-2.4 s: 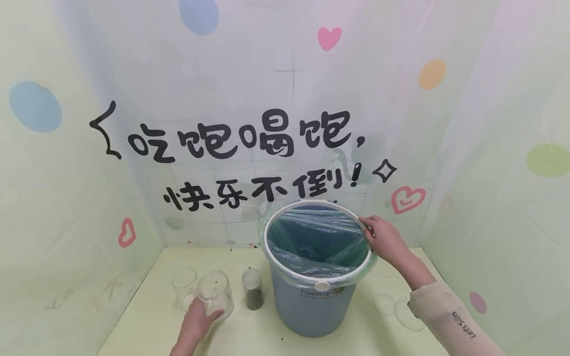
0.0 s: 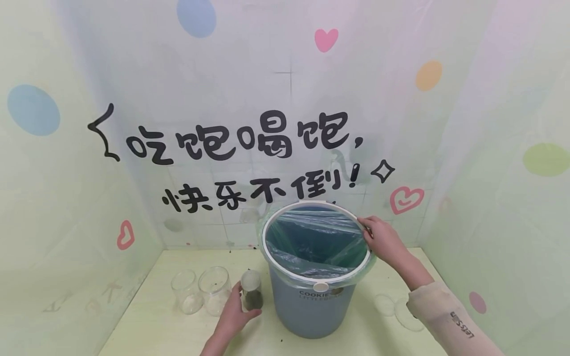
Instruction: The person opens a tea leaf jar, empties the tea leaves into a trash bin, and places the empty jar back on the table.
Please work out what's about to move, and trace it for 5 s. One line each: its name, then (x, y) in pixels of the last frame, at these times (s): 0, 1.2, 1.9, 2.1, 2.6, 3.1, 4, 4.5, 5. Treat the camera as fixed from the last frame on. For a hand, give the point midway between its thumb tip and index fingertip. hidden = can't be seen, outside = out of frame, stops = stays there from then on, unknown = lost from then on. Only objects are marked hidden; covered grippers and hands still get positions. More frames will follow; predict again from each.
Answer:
small clear tea leaf bottle: (252, 292) (252, 291) (251, 292) (249, 291) (247, 281) (248, 267) (244, 241) (251, 228) (275, 219)
translucent bottle cap: (250, 278) (250, 278) (250, 279) (248, 278) (246, 268) (246, 252) (247, 218) (258, 208) (290, 204)
left hand: (244, 294) (243, 289) (245, 292) (242, 292) (242, 282) (243, 269) (241, 243) (248, 227) (270, 219)
right hand: (351, 226) (352, 224) (352, 225) (352, 225) (352, 225) (352, 225) (349, 225) (336, 213) (312, 206)

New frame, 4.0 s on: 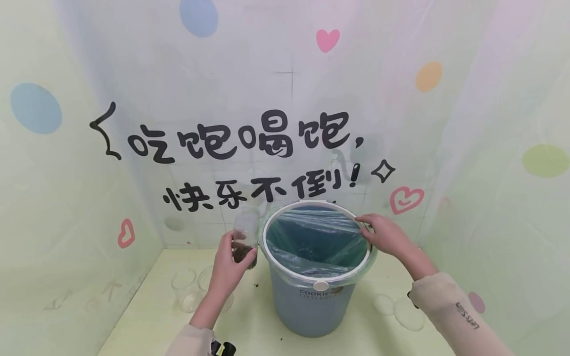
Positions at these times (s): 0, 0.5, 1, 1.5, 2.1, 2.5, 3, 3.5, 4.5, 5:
small clear tea leaf bottle: (245, 240) (252, 227) (276, 218) (292, 225) stops
translucent bottle cap: (248, 217) (259, 207) (290, 203) (306, 213) (307, 215) (306, 211) (309, 214) (307, 213) (309, 218) (311, 219)
left hand: (241, 241) (249, 226) (271, 218) (286, 224) (285, 225) (286, 225) (287, 226) (285, 228) stops
right hand: (349, 224) (337, 212) (312, 205) (289, 209) (296, 216) (291, 214) (298, 212) (294, 213) (292, 218) (294, 219)

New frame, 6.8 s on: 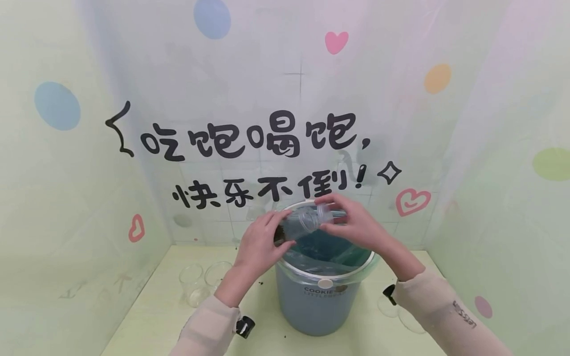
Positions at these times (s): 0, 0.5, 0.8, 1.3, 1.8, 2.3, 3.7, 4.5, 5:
small clear tea leaf bottle: (296, 223) (294, 225) (292, 225) (291, 225) (290, 225) hidden (282, 226) stops
translucent bottle cap: (328, 214) (343, 213) (354, 214) (367, 217) (382, 226) (390, 241) (422, 288) (433, 315) (434, 321)
right hand: (310, 215) (326, 215) (337, 215) (352, 219) (368, 225) (375, 241) (408, 287) (425, 316) (426, 323)

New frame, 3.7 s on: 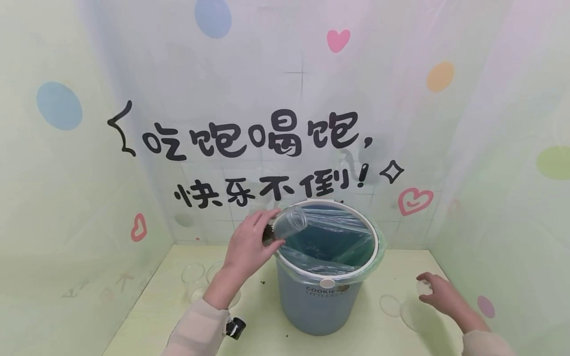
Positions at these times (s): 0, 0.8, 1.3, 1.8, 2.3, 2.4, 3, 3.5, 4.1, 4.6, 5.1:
translucent bottle cap: (425, 288) (436, 314) (437, 321) (437, 320) (439, 327) stops
right hand: (410, 287) (428, 316) (428, 323) (427, 321) (428, 308) (427, 304) (418, 280) (400, 259) (379, 232) (362, 229) (360, 231)

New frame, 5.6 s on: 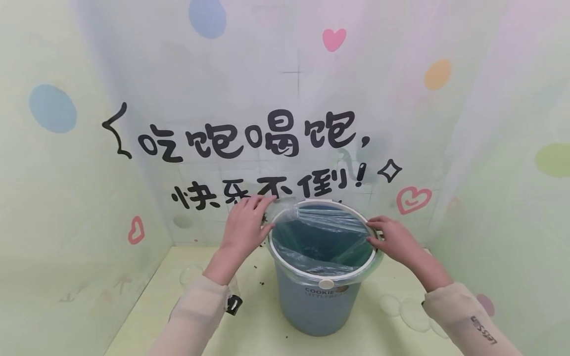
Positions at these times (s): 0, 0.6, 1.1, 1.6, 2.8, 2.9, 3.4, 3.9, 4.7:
small clear tea leaf bottle: (277, 211) (284, 208) (288, 212) (290, 214) (296, 224) (297, 224) (295, 227) (293, 228) (295, 236)
left hand: (267, 210) (272, 206) (273, 202) (275, 201) (283, 210) (283, 209) (280, 212) stops

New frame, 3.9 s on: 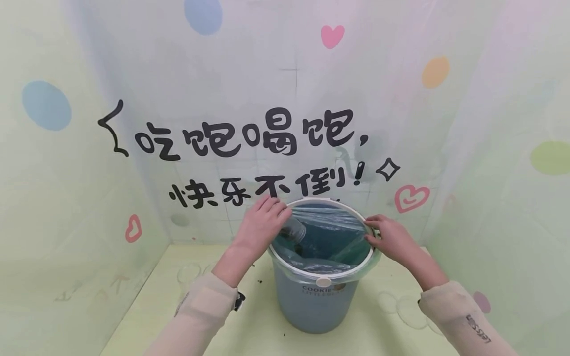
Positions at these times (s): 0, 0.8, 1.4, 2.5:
small clear tea leaf bottle: (290, 227) (293, 235) (289, 225) (183, 264)
left hand: (273, 213) (276, 214) (269, 211) (179, 264)

